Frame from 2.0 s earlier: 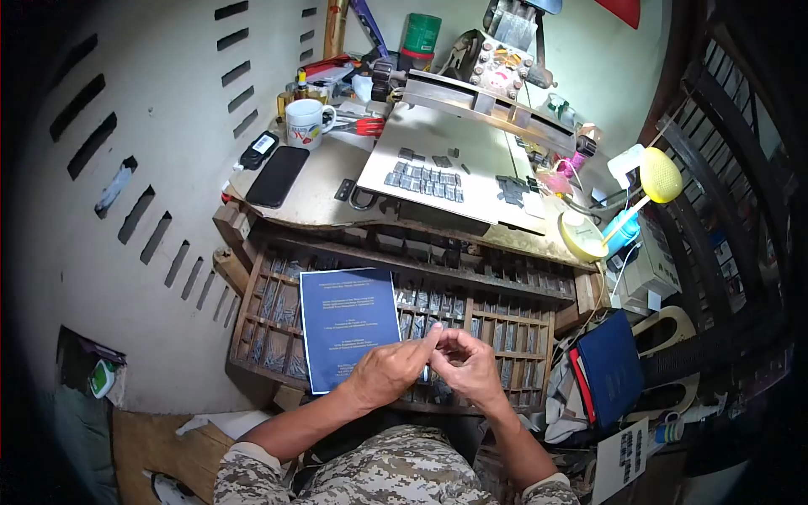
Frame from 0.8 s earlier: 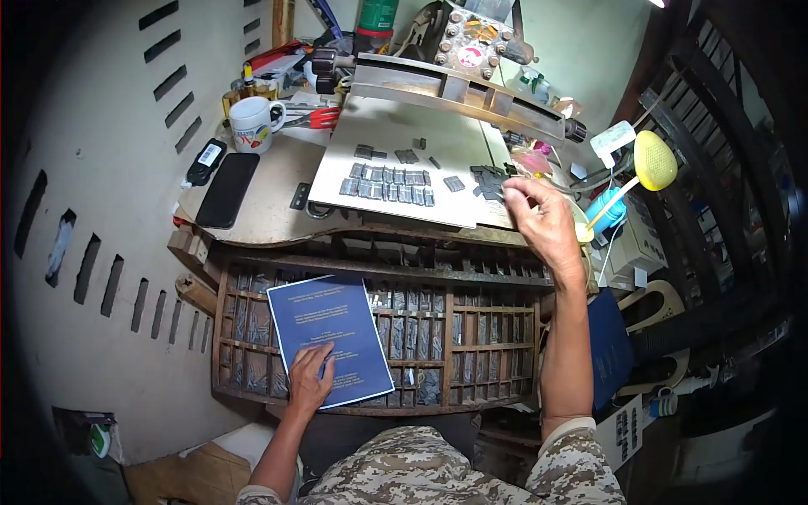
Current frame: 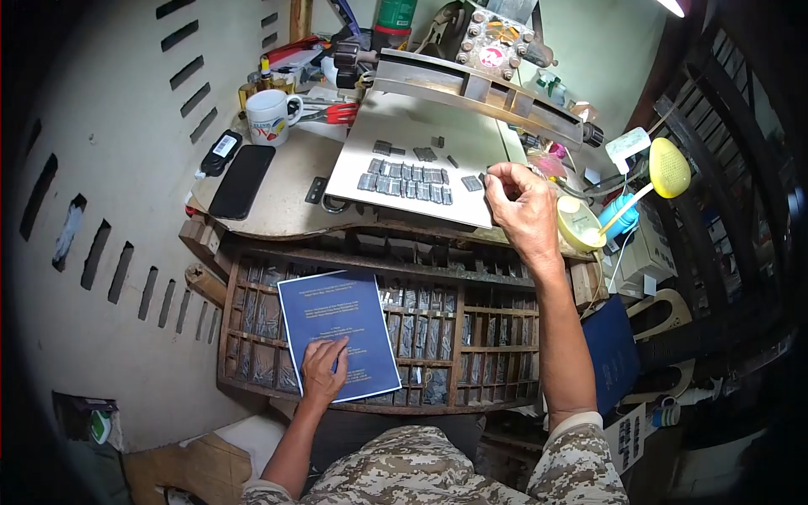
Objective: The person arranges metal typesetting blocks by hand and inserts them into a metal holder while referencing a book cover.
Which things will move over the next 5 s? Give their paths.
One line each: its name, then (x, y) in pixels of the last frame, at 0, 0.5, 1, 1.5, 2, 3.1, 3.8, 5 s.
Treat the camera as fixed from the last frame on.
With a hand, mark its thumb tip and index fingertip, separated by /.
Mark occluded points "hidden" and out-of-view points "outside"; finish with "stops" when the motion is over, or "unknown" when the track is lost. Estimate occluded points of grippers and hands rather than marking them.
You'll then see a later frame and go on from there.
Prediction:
right hand: (495, 181)/(492, 179) (457, 144)/(454, 143) (488, 161)/(484, 162) (486, 179)/(487, 180) (475, 172)/(479, 164) (419, 151)/(415, 148) (421, 144)/(417, 143) (489, 147)/(494, 136)

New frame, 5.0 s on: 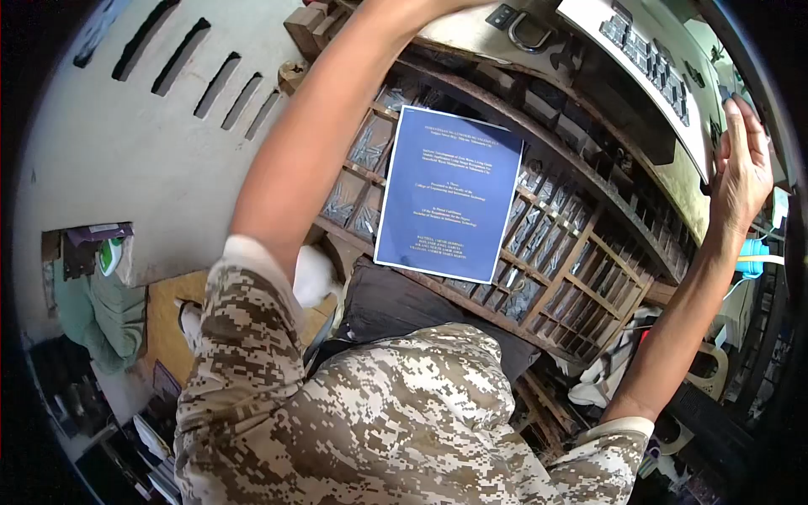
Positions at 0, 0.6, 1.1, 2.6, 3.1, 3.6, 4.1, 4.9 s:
left hand: outside (340, 392)/(352, 392) (349, 388)/(350, 378) (359, 375)/(370, 371) (356, 373)/(370, 368) (404, 310)/(407, 305) (423, 297)/(422, 294) (426, 297)/(425, 294)
right hand: (730, 105)/(731, 97) (702, 72)/(696, 55) (666, 51)/(656, 42) (654, 44)/(649, 40) (651, 36)/(647, 32) (718, 116)/(716, 103) (723, 122)/(712, 109) (716, 159)/(712, 150)

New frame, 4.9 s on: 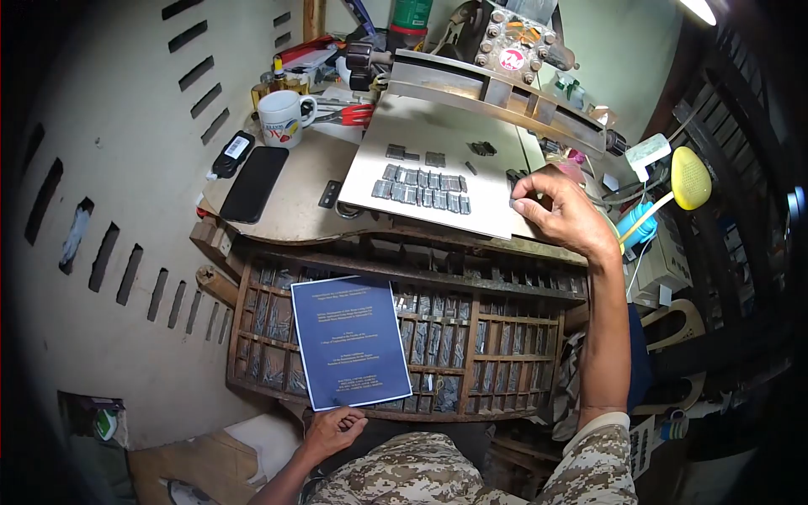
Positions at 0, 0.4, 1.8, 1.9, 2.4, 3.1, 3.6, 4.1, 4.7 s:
thin metal spacer: (471, 168) hidden (455, 161) hidden hidden hidden hidden hidden hidden
short cluster of dark metal type: (481, 149) (481, 149) (481, 149) (481, 149) (481, 149) (481, 149) (481, 149) (476, 149) (457, 157)
left hand: (363, 422)/(361, 420) (363, 423)/(362, 420) (360, 422)/(359, 419) (360, 421)/(358, 419) (363, 421)/(361, 420) (362, 421)/(361, 419) (361, 420)/(360, 417) (361, 422)/(360, 419) (358, 412)/(359, 404)
right hand: (521, 204)/(518, 198) (476, 164)/(470, 163) (470, 155)/(466, 153) (489, 155)/(483, 152) (522, 194)/(522, 189) (476, 161)/(473, 158) (496, 152)/(499, 153) (477, 149)/(479, 148) (474, 156)/(462, 155)

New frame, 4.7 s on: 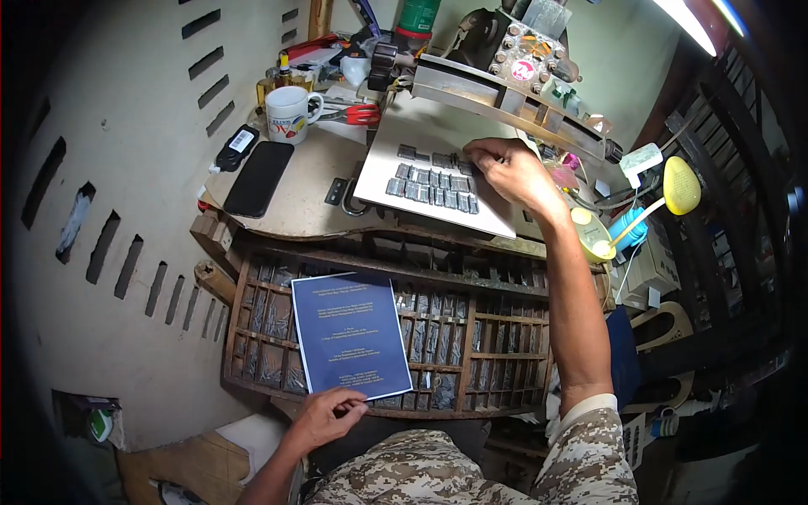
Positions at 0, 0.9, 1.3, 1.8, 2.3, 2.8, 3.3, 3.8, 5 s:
left hand: (362, 408)/(362, 401) (400, 160)/(415, 149) (400, 159)/(418, 153) (400, 164)/(419, 156) (398, 162)/(417, 154) (395, 153)/(408, 146) (289, 333)/(292, 315) (488, 466)/(508, 454) outside
right hand: (481, 160)/(468, 158) (473, 172)/(470, 163) (469, 170)/(468, 163) (479, 171)/(475, 163) (481, 173)/(475, 165) (475, 172)/(474, 160) (503, 340)/(500, 330) (450, 360)/(447, 350) (255, 410)/(259, 408)

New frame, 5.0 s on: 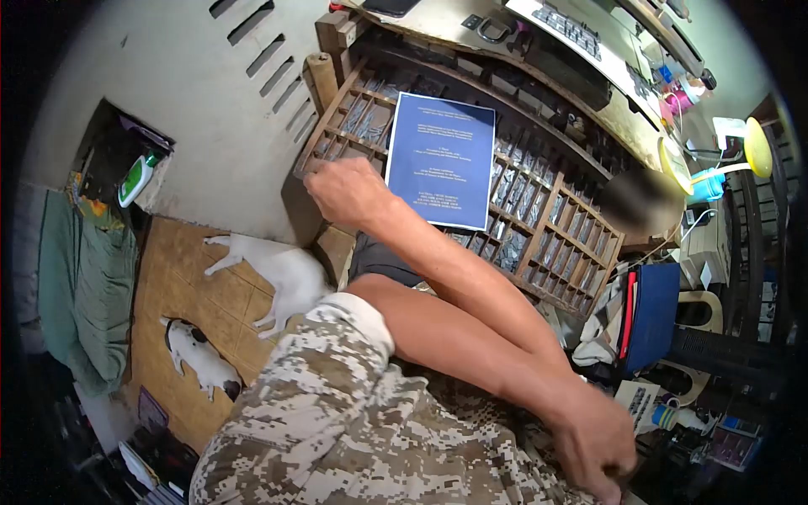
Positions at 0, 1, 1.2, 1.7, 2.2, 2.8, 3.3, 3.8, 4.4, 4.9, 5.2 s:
left hand: (602, 493)/(597, 452) (595, 480)/(584, 460) (593, 482)/(583, 466) outside (177, 356)/(215, 393) (513, 179)/(525, 164) (381, 152)/(372, 127) (384, 151)/(375, 128) (383, 156)/(373, 131) (387, 162)/(377, 136) (390, 161)/(380, 135)
right hand: (325, 189)/(329, 189) (336, 188)/(339, 191) (352, 184)/(356, 188) (635, 216)/(654, 204) (702, 316)/(708, 298) (712, 82)/(712, 74) (737, 78)/(725, 68) (754, 110)/(738, 104) (749, 103)/(732, 89) (742, 80)/(730, 69) (745, 88)/(730, 78)

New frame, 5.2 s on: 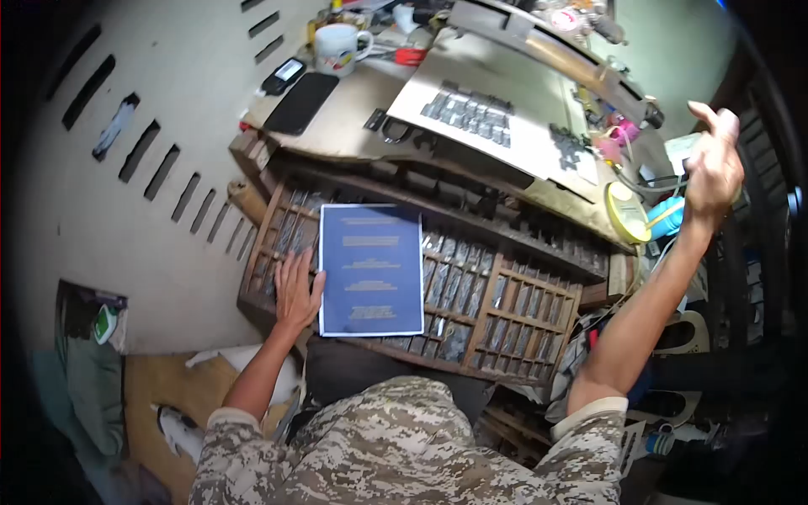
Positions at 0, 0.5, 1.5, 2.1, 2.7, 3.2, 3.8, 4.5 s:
bunch of loose metal spacers: (567, 146) (567, 146) (545, 186) (474, 317) hidden hidden hidden hidden
left hand: (322, 278)/(310, 252) (321, 277)/(308, 250) (551, 190)/(566, 188) (475, 317)/(484, 318) (425, 287)/(433, 279) (389, 157)/(400, 153) (406, 114)/(425, 141) (428, 142)/(415, 104)
right hand: (701, 112)/(680, 103) (617, 155)/(608, 146) (562, 192)/(555, 180) (482, 322)/(472, 311) (612, 223)/(606, 207) (681, 103)/(675, 98) (695, 107)/(673, 108) (509, 152)/(514, 131)

